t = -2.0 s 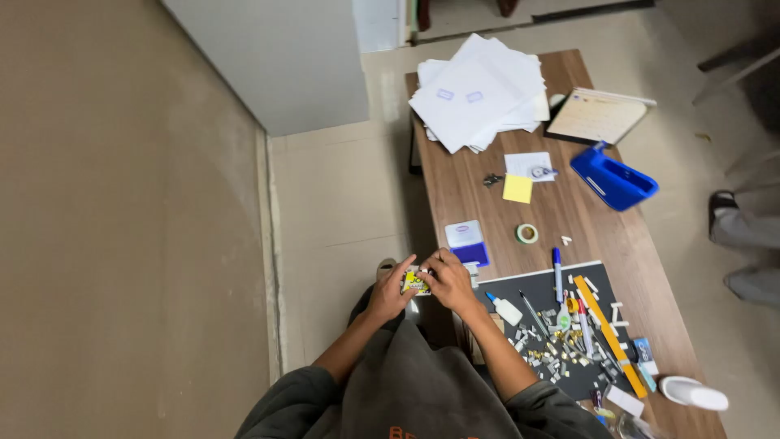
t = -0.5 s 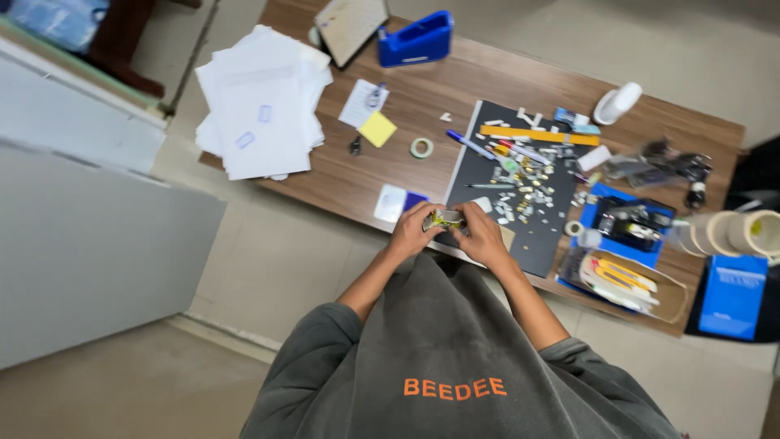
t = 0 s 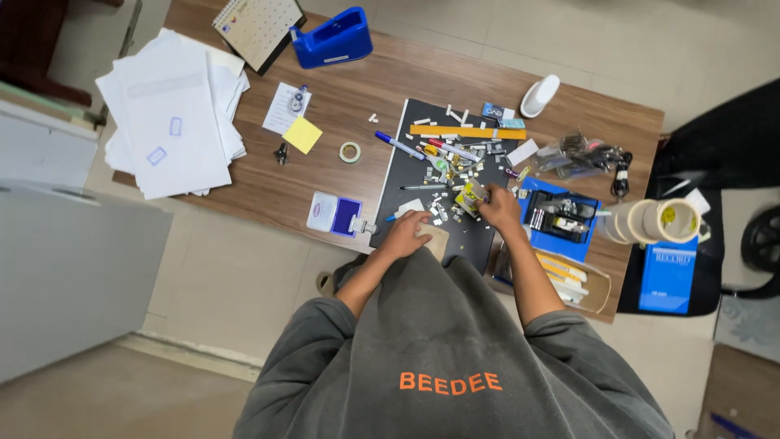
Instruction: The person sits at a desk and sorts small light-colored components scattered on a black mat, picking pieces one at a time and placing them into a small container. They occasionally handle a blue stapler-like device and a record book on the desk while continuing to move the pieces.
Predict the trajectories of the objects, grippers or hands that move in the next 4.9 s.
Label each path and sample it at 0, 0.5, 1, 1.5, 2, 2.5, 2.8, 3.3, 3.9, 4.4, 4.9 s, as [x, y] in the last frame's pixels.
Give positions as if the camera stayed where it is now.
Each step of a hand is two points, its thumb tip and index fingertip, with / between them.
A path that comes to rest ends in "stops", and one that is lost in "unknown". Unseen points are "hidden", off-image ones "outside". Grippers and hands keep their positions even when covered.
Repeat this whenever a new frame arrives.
yellow JOY staple box: [472, 198] [470, 180] [483, 192] stops
yellow sticky note pad: [302, 134] [302, 134] [302, 134] [304, 129] [297, 132] [282, 118] stops
green tape roll: [350, 152] [350, 152] [350, 152] [350, 152] [350, 152] [322, 144] [339, 159] [362, 162] [554, 281] [578, 283] [644, 282]
left hand: [430, 238]/[430, 214] [400, 242]/[397, 225] [282, 201]/[278, 192] [215, 156]/[214, 146] [245, 170]/[249, 160] [274, 161]/[279, 148] [269, 155]/[277, 143] [310, 161]/[315, 146] [446, 239]/[454, 229] [487, 274]/[493, 264] [498, 273]/[504, 265]
right hand: [476, 201]/[484, 189] [470, 178]/[480, 167] [360, 205]/[365, 195] [315, 148]/[327, 130] [287, 143]/[293, 108] [312, 145]/[322, 124] [332, 166]/[332, 143] [348, 160]/[365, 157] [546, 279]/[570, 278] [571, 287]/[591, 280] [630, 284]/[662, 276]

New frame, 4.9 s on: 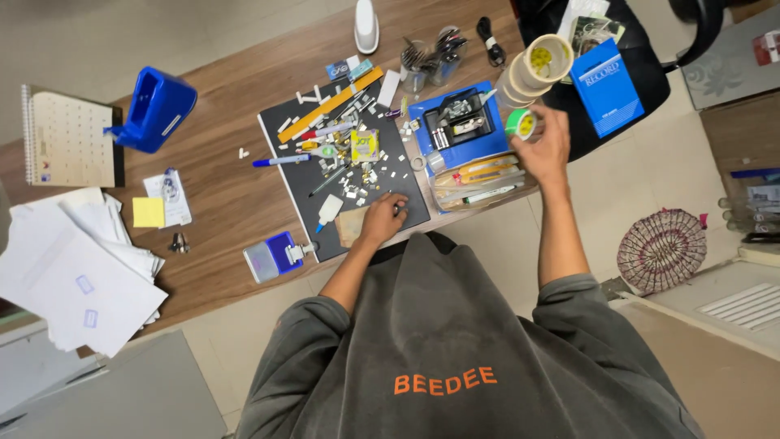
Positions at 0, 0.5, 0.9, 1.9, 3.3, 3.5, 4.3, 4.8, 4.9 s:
green tape roll: [523, 124] [567, 55] [568, 52] [573, 43] hidden hidden hidden hidden hidden
small clear tape roll: [417, 163] [414, 164] [443, 148] [531, 101] [556, 55] [544, 68] hidden hidden hidden
wide whitish tape roll: [435, 161] [435, 161] [433, 165] [546, 92] [572, 48] [558, 61] hidden hidden hidden
left hand: [405, 212]/[405, 200] [427, 162]/[425, 146] [431, 170]/[433, 144] [505, 123]/[494, 105] [579, 81]/[561, 28] [566, 90]/[554, 28] [469, 149]/[463, 137] [428, 169]/[421, 156] [436, 170]/[431, 158]
right hand: [512, 136]/[531, 108] [559, 73]/[576, 42] [567, 65]/[576, 44] [555, 93]/[554, 63] [580, 63]/[590, 15] [570, 74]/[580, 25] [559, 65]/[565, 59] [521, 80]/[525, 79] [535, 59]/[539, 55]

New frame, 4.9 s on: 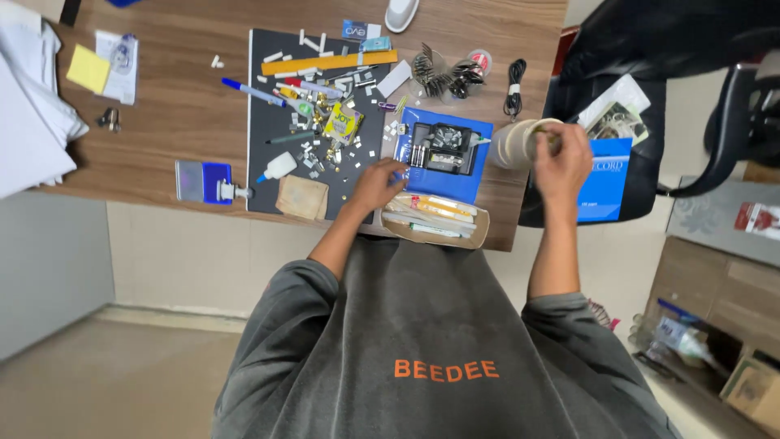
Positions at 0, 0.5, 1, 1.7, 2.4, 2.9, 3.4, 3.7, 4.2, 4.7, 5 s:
small clear tape roll: hidden hidden hidden hidden [553, 148] [492, 204] stops
bunch of colored paper clips: [389, 106] [389, 106] [389, 106] [389, 106] [389, 106] hidden hidden hidden [378, 100] [373, 140] [370, 147]
left hand: [405, 182]/[407, 168] [407, 179]/[411, 167] [407, 149]/[411, 136] [412, 155]/[418, 145] [403, 157]/[407, 146] [387, 110]/[397, 94] [389, 99]/[394, 96] [387, 100]/[394, 95] [384, 105]/[384, 96] [363, 144]/[369, 135] [354, 149]/[361, 143]
right hand: [542, 132]/[547, 131] [533, 143]/[545, 138] [533, 140]/[540, 133] [533, 142]/[539, 132] [544, 149]/[554, 147] [489, 211]/[498, 209] [509, 203]/[513, 201] [512, 202]/[515, 199] [480, 181]/[480, 178] [365, 129]/[368, 128] [358, 137]/[362, 136]

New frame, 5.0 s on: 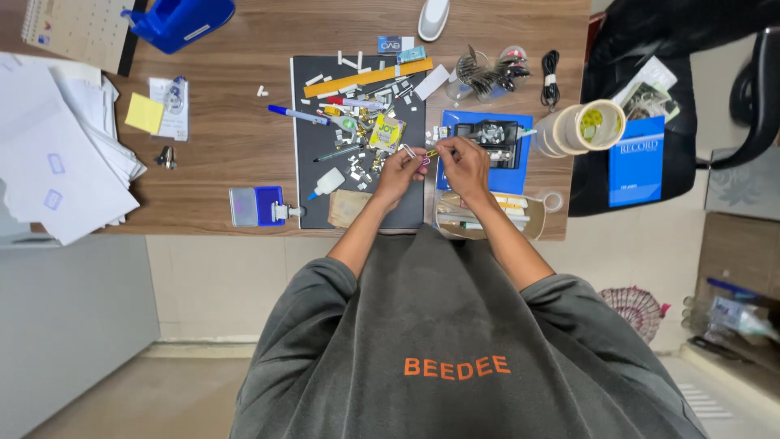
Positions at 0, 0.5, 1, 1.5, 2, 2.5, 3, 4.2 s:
bunch of colored paper clips: [422, 156] [469, 159] [557, 167] [602, 190] [606, 181] [594, 183] [588, 220] [594, 201]
left hand: [421, 159]/[426, 153] [462, 164]/[467, 160] [550, 173]/[556, 169] [581, 196]/[588, 190] [598, 192]/[598, 191] [584, 186]/[586, 184] [580, 226]/[584, 214] [588, 208]/[569, 198]
right hand: [438, 146]/[440, 145] [495, 155]/[496, 152] [557, 179]/[559, 172] [606, 200]/[602, 193] [609, 188]/[603, 188] [592, 195]/[586, 195] [594, 226]/[591, 218] [596, 197]/[590, 192]

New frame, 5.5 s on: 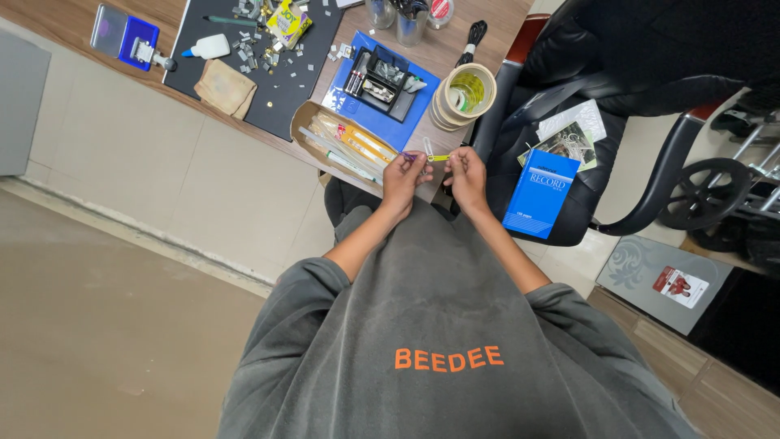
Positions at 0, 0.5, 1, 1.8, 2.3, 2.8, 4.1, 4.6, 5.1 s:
bunch of colored paper clips: [427, 155] [427, 139] [404, 121] [333, 61] [323, 62] [369, 114] [420, 168] [406, 156] [406, 156]
left hand: [422, 156]/[424, 154] [422, 145]/[416, 135] [393, 130]/[393, 109] [328, 64]/[339, 45] [313, 41]/[325, 49] [379, 92]/[385, 105] [426, 202]/[406, 173] [429, 194]/[424, 167] [352, 182]/[358, 162]
right hand: [452, 154]/[449, 157] [444, 146]/[444, 133] [416, 123]/[410, 127] [347, 76]/[346, 75] [342, 70]/[346, 81] [362, 115]/[374, 106] [429, 172]/[435, 167] [429, 167]/[433, 150] [370, 137]/[375, 134]

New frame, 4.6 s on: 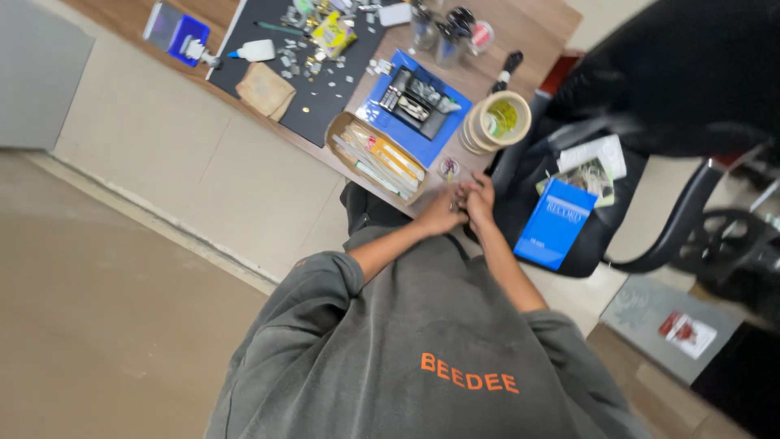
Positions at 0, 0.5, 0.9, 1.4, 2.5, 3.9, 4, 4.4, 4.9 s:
bunch of black binder clips: outside outside outside outside outside [314, 101] [356, 128] [363, 128] [339, 98]
left hand: [467, 218]/[465, 190] [397, 196]/[405, 177] [287, 155]/[292, 140] [204, 154]/[207, 142] outside [319, 116]/[335, 108] [328, 126]/[343, 117] [317, 105]/[327, 97] outside
right hand: [468, 190]/[474, 173] [422, 154]/[427, 152] [300, 121]/[299, 116] [247, 97]/[256, 80] outside [340, 128]/[347, 126] [373, 145]/[379, 145] [368, 142]/[376, 143] [350, 112]/[367, 127]

